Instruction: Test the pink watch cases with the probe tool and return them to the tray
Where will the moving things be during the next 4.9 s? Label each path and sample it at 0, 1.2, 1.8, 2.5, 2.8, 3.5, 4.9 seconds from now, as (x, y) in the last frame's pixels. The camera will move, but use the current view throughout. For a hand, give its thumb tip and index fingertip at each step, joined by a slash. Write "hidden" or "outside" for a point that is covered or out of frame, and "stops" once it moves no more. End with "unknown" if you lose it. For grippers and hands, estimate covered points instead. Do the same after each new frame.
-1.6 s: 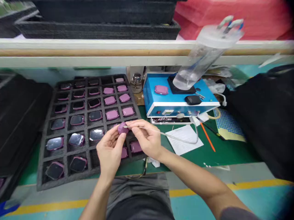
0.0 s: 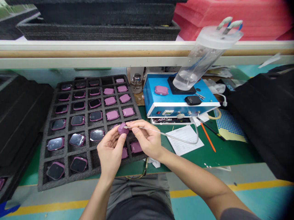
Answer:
pink watch case: (123, 128) (123, 129) (123, 130) (118, 134) (113, 136) (113, 139) (120, 136)
probe tool with clear tube: (158, 132) (159, 133) (163, 134) (162, 161) stops
orange stick: (208, 137) (208, 137) (208, 137) (207, 133) (213, 132) (146, 135) (208, 130)
left hand: (127, 133)/(121, 125) (127, 133)/(120, 126) (125, 132)/(120, 124) (112, 133)/(120, 127) (106, 132)/(117, 128) (106, 135)/(117, 134) (117, 132)/(121, 123)
right hand: (134, 129)/(129, 128) (133, 128)/(128, 129) (131, 129)/(128, 127) (211, 140)/(210, 144) (214, 144)/(216, 151) (123, 140)/(124, 139) (208, 135)/(210, 127)

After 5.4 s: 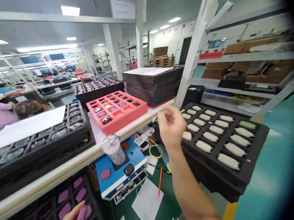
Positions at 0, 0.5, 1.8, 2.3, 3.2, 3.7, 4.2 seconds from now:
pink watch case: (109, 193) (139, 103) hidden hidden hidden hidden hidden
large white paper sheet: (148, 71) (147, 69) (164, 63) hidden hidden hidden hidden
right hand: (158, 113)/(160, 106) (158, 70)/(164, 65) (180, 66)/(178, 71) unknown

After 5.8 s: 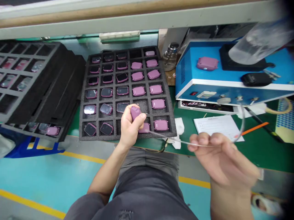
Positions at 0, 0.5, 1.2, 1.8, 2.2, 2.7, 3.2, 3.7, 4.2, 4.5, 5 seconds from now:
probe tool with clear tube: (188, 144) (191, 112) (189, 111) (189, 111) (189, 110) (189, 110) (189, 110) (185, 112) (183, 112) stops
pink watch case: (136, 113) (141, 102) (146, 103) (146, 103) (146, 103) (146, 103) (146, 103) (145, 100) stops
left hand: (147, 114)/(139, 111) (141, 104)/(138, 96) (147, 107)/(143, 98) (147, 107)/(143, 99) (147, 108)/(143, 100) (148, 107)/(144, 99) (148, 108)/(144, 99) (147, 105)/(142, 96) stops
right hand: (221, 144)/(210, 142) (162, 105)/(161, 100) (161, 103)/(158, 100) (161, 103)/(158, 100) (161, 102)/(159, 100) (161, 103)/(159, 100) (160, 103)/(158, 100) (161, 99)/(156, 97) (161, 101)/(157, 98) (160, 101)/(157, 98) (161, 99)/(156, 97)

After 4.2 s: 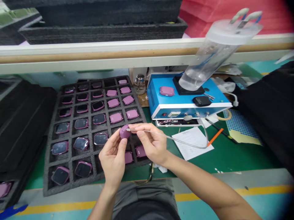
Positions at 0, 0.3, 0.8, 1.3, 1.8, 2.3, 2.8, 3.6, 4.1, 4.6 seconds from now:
probe tool with clear tube: (163, 135) (163, 135) (164, 135) (165, 135) (165, 135) (166, 135) (167, 136) (172, 138) (172, 138) (167, 141)
pink watch case: (101, 139) (101, 139) (101, 139) (101, 139) (101, 139) (101, 139) (101, 139) (101, 139) (108, 136) (120, 135)
right hand: (138, 133)/(134, 131) (138, 133)/(134, 131) (138, 131)/(133, 130) (137, 131)/(133, 129) (137, 132)/(133, 130) (137, 131)/(133, 129) (138, 131)/(133, 129) (147, 131)/(144, 129) (144, 132)/(139, 130) (141, 135)/(136, 134)

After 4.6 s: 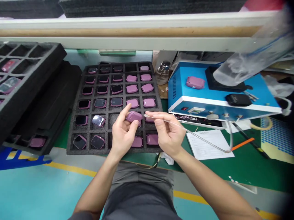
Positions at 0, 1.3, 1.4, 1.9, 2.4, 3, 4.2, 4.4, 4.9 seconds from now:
probe tool with clear tube: (185, 130) (179, 126) (180, 127) (181, 125) (181, 125) (182, 126) (183, 129) (185, 130) (187, 125)
pink watch case: (134, 117) (136, 116) (136, 116) (134, 114) (134, 113) (134, 114) (135, 112) (127, 75) (129, 66)
left hand: (140, 120)/(133, 106) (139, 119)/(132, 114) (138, 119)/(132, 114) (137, 116)/(130, 111) (137, 116)/(130, 111) (138, 117)/(130, 111) (137, 115)/(129, 107) (129, 78)/(128, 73) (122, 87)/(122, 82)

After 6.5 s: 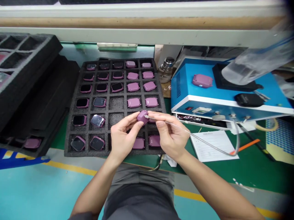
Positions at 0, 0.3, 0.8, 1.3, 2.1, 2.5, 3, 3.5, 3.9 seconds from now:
probe tool with clear tube: (188, 131) (188, 132) (190, 131) (191, 130) (191, 130) (191, 130) (191, 130) (197, 132) (192, 129)
pink watch case: (143, 117) (143, 117) (144, 116) (145, 113) (145, 114) (145, 113) (145, 113) (135, 117) (118, 144)
left hand: (144, 122)/(142, 112) (144, 122)/(142, 112) (144, 121)/(140, 111) (144, 119)/(139, 109) (144, 119)/(140, 109) (144, 119)/(139, 109) (144, 119)/(139, 109) (129, 120)/(132, 110) (114, 142)/(122, 136)
right hand: (158, 121)/(153, 118) (157, 122)/(152, 118) (157, 120)/(152, 118) (157, 118)/(151, 116) (157, 118)/(151, 116) (158, 118)/(151, 116) (158, 119)/(151, 117) (164, 123)/(157, 122) (162, 121)/(155, 119)

